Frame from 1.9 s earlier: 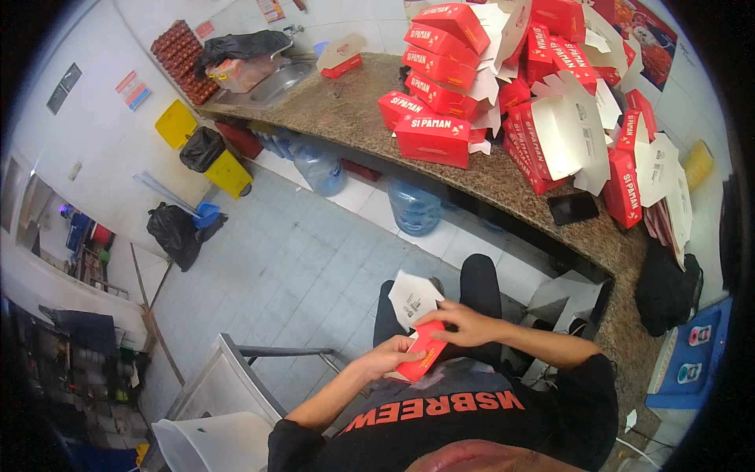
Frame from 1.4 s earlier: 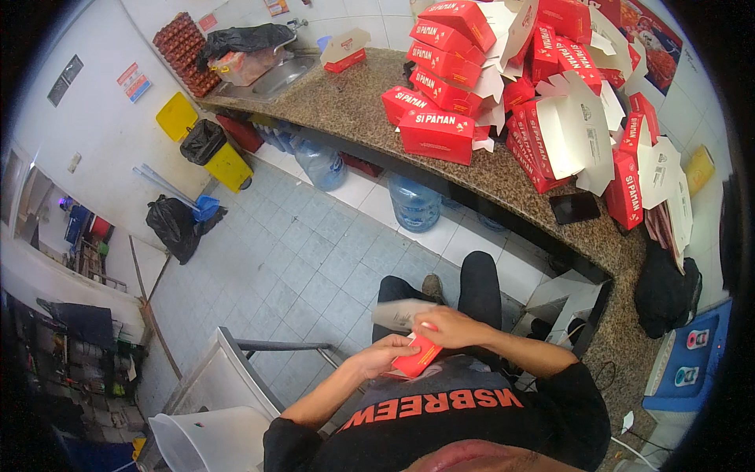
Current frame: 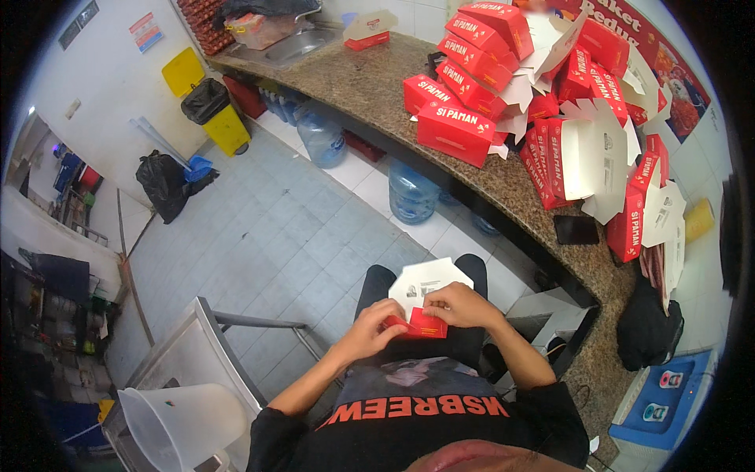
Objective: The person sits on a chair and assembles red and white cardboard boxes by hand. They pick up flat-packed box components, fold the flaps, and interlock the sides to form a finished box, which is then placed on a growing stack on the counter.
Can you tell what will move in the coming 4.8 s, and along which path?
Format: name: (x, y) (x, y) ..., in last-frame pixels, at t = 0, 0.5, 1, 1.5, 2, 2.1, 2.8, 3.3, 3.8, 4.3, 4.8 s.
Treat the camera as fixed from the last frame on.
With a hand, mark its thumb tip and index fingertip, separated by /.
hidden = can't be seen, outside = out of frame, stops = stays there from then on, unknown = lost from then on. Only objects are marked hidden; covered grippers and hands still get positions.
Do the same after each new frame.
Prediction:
red and white cardboard box: (422, 309) (432, 311) (420, 264) (424, 255) (386, 237) (362, 263) (407, 274) outside (502, 23) stops
left hand: (408, 328)/(400, 319) (416, 321)/(405, 296) (400, 272)/(383, 245) (406, 267)/(394, 247) (305, 264)/(348, 245) (304, 259)/(338, 245) (344, 297)/(360, 259) (398, 332)/(388, 312) (389, 330)/(383, 311) stops
right hand: (426, 317)/(428, 313) (415, 316)/(420, 307) (430, 246)/(420, 236) (423, 261)/(430, 261) (429, 291)/(424, 287) (435, 287)/(431, 286) (458, 230)/(446, 211) (609, 15)/(613, 9) (685, 226)/(690, 228) (663, 248)/(663, 247) (672, 247)/(672, 257)

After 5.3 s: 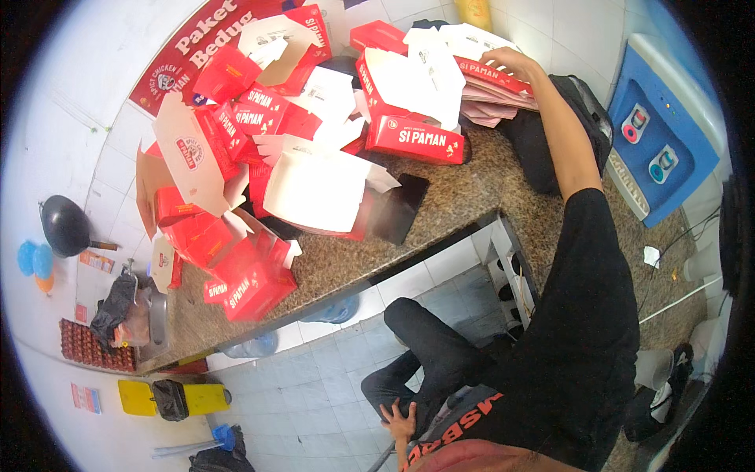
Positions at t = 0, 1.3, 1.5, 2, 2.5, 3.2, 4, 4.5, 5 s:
red and white cardboard box: (484, 64) (316, 446) (387, 458) (430, 424) (403, 439) (317, 385) (345, 410) (374, 410) (391, 440)
left hand: (414, 403)/(397, 399) (344, 465)/(332, 459) (397, 455)/(399, 450) (421, 421)/(434, 411) (399, 445)/(376, 432) (339, 425)/(314, 429) (340, 429)/(317, 423) (365, 424)/(389, 410) (399, 453)/(406, 443)
right hand: (480, 61)/(480, 63) (387, 418)/(368, 428) (400, 430)/(393, 438) (412, 416)/(421, 406) (406, 439)/(408, 414) (341, 411)/(336, 405) (349, 408)/(335, 407) (414, 411)/(408, 419) (410, 437)/(404, 427)

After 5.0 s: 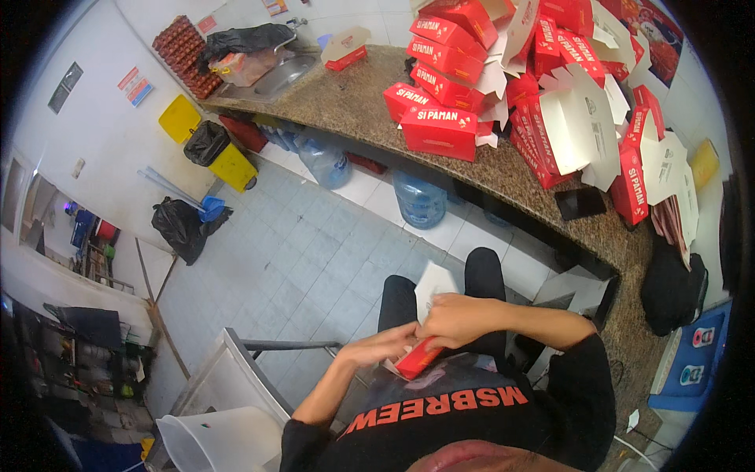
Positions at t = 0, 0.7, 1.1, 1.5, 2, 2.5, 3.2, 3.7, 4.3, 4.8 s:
red and white cardboard box: (425, 336) (427, 331) (424, 342) (415, 315) (432, 293) (421, 277) (432, 215) outside hidden hidden
left hand: (417, 353)/(423, 351) (423, 348)/(429, 354) (423, 349)/(426, 358) (401, 322)/(410, 328) (427, 328)/(422, 311) (412, 291)/(382, 268) (411, 287)/(380, 258) (413, 324)/(408, 314) (406, 325)/(403, 313) (405, 323)/(402, 311)
right hand: (436, 349)/(438, 336) (428, 329)/(425, 318) (421, 330)/(423, 329) (427, 312)/(429, 308) (430, 325)/(432, 314) (421, 280)/(423, 277) (433, 234)/(425, 208) outside (676, 199)/(678, 199) (677, 206)/(679, 203)

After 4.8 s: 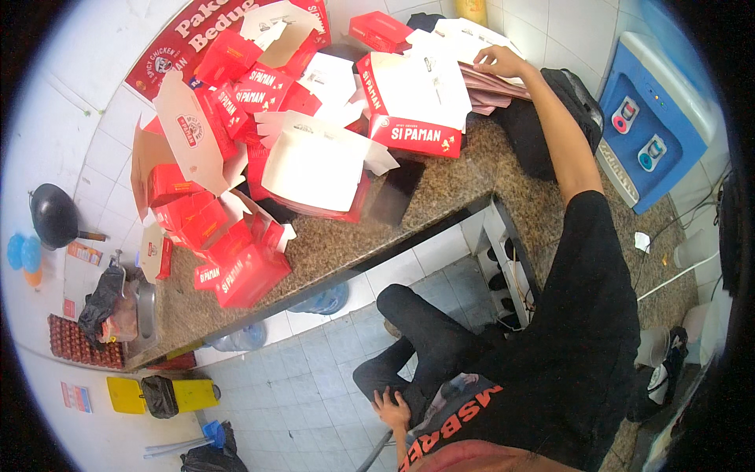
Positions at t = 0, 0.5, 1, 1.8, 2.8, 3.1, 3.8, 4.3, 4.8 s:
red and white cardboard box: (478, 50) outside (239, 55) (428, 400) (332, 400) (314, 385) (373, 379) (356, 393) (383, 422)
left hand: (398, 392)/(388, 387) (400, 391)/(390, 387) (353, 402)/(326, 403) (422, 397)/(436, 388) (348, 424)/(315, 416) (350, 405)/(323, 402) (361, 408)/(331, 404) (359, 412)/(379, 397) (402, 446)/(406, 427)
right hand: (477, 64)/(477, 58) (521, 5)/(529, 2) (401, 91)/(373, 88) (418, 390)/(418, 379) (361, 381)/(365, 381) (342, 399)/(331, 397) (368, 399)/(358, 394) (407, 399)/(399, 395) (411, 418)/(404, 413)

